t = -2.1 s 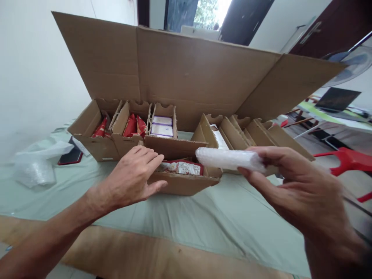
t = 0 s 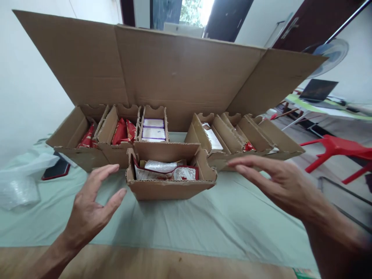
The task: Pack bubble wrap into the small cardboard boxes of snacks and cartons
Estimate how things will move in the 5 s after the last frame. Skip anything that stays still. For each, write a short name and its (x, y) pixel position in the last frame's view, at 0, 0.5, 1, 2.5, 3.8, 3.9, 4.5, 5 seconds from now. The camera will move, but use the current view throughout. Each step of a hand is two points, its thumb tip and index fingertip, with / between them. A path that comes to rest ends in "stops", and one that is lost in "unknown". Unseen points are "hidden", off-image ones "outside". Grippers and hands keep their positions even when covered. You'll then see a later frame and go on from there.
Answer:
cardboard box with red-white snack pouches: (170, 174) (178, 190) (171, 208) (186, 185) (187, 146) stops
cardboard box with white-purple cartons: (153, 128) (153, 128) (153, 128) (153, 128) (153, 128) (153, 128) (153, 162) (199, 218)
left hand: (124, 186)/(121, 165) (162, 212)/(151, 185) (147, 239)/(132, 203) (171, 249)/(154, 214) (157, 215)/(160, 200) (142, 218)/(147, 205) (123, 227)/(126, 213) (146, 239)/(134, 208)
right hand: (229, 167)/(221, 169) (203, 213)/(202, 197) (201, 235)/(195, 204) (216, 213)/(202, 193) (191, 196)/(186, 191) (185, 187)/(180, 177) (164, 189)/(159, 191) (251, 250)/(247, 217)

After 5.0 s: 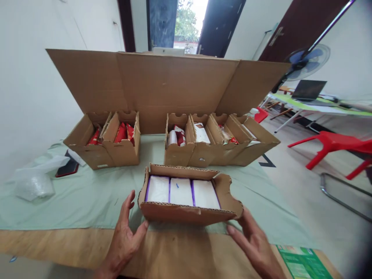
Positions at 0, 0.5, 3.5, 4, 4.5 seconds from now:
cardboard box with white-purple cartons: (186, 197) (184, 197) (180, 166) stops
bubble wrap sheet: (41, 168) (41, 168) (33, 174) (141, 206) (183, 219)
left hand: (143, 219)/(134, 196) (162, 167)/(158, 156) (28, 164)/(30, 162) (143, 224)/(143, 222) (155, 233)/(159, 211)
right hand: (228, 219)/(228, 196) (213, 174)/(211, 168) unknown

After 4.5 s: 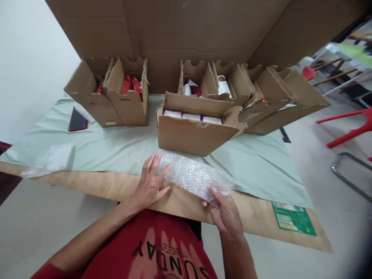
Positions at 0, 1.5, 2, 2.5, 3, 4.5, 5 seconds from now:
bubble wrap sheet: (192, 175) (177, 186) (179, 194) (179, 192) (178, 192) (167, 173) (166, 173)
left hand: (166, 183)/(170, 167) (147, 214)/(155, 186) (146, 181)/(147, 183) (148, 176)/(146, 177) (167, 167)/(172, 159) (156, 194)/(163, 188) (157, 173)/(159, 168)
right hand: (211, 185)/(209, 185) (208, 223)/(205, 205) (214, 200)/(212, 202) (207, 196)/(209, 198) (185, 216)/(193, 192) (175, 188)/(167, 184) (173, 187)/(168, 180)

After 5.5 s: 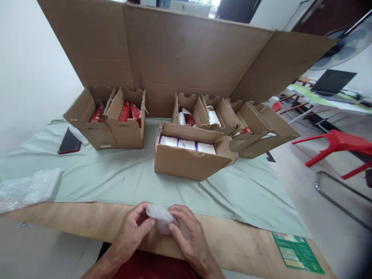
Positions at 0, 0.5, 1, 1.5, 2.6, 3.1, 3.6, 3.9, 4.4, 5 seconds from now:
bubble wrap sheet: (161, 217) (161, 213) (169, 225) (184, 238) (191, 141) (194, 145) (198, 145) (196, 142) (192, 146) (190, 146)
left hand: (157, 217)/(157, 211) (145, 197)/(158, 192) (162, 217)/(159, 215) (172, 251)/(171, 251) (167, 125)/(164, 128) (170, 135)/(166, 134) (181, 136)/(175, 141) (158, 158)/(162, 148) (187, 148)/(181, 148) (159, 162)/(149, 142)
right hand: (171, 224)/(167, 214) (183, 214)/(173, 215) (178, 220)/(177, 209) (195, 220)/(183, 213) (216, 138)/(224, 138) (226, 140)/(232, 144) (226, 146)/(224, 155) (253, 171)/(252, 165) (205, 150)/(204, 154) (222, 175)/(224, 159)

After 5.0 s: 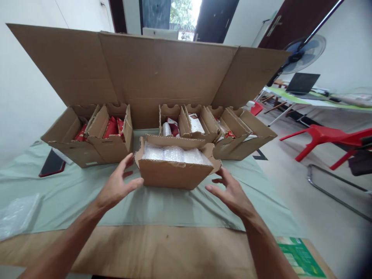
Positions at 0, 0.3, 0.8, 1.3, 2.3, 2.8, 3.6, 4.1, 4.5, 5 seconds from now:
cardboard box with white-purple cartons: (176, 163) (175, 165) (127, 184) (118, 177) (132, 156) (142, 126) stops
cardboard box with red snack bags: (113, 133) (113, 133) (113, 133) (113, 133) (113, 133) (113, 133) (102, 138) (147, 194) (150, 176) (164, 161)
left hand: (141, 176)/(133, 155) (159, 176)/(150, 160) (109, 211)/(103, 197) (120, 229)/(90, 206) (148, 215)/(139, 190) (156, 202)/(161, 186) (109, 214)/(109, 202) (109, 224)/(94, 203) (126, 207)/(114, 186) (104, 216)/(107, 202)
right hand: (205, 182)/(207, 165) (191, 181)/(194, 167) (155, 194)/(161, 168) (150, 165)/(150, 141) (160, 178)/(156, 172) (157, 185)/(154, 183) (113, 148)/(109, 150) (197, 210)/(198, 179) (175, 198)/(177, 193) (185, 192)/(190, 182)

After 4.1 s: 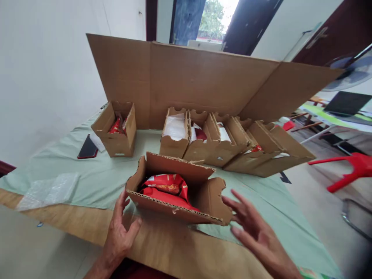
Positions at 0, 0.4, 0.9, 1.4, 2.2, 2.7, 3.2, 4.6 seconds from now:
cardboard box with red snack bags: (174, 192) (181, 177) (195, 165) stops
bubble wrap sheet: (49, 191) (49, 191) (49, 191) (60, 186) (164, 223) (167, 221) (182, 207) (174, 226)
left hand: (136, 213)/(124, 191) (152, 200)/(142, 179) (129, 204)/(132, 192) (63, 186)/(58, 184) (148, 212)/(145, 193) (150, 220)/(150, 220) (149, 201)/(152, 204) (147, 252)/(160, 229)
right hand: (227, 219)/(227, 189) (201, 202)/(201, 198) (207, 199)/(209, 190) (205, 195)/(208, 189) (184, 213)/(180, 206) (184, 223)/(177, 222) (207, 230)/(212, 222) (222, 258)/(206, 241)

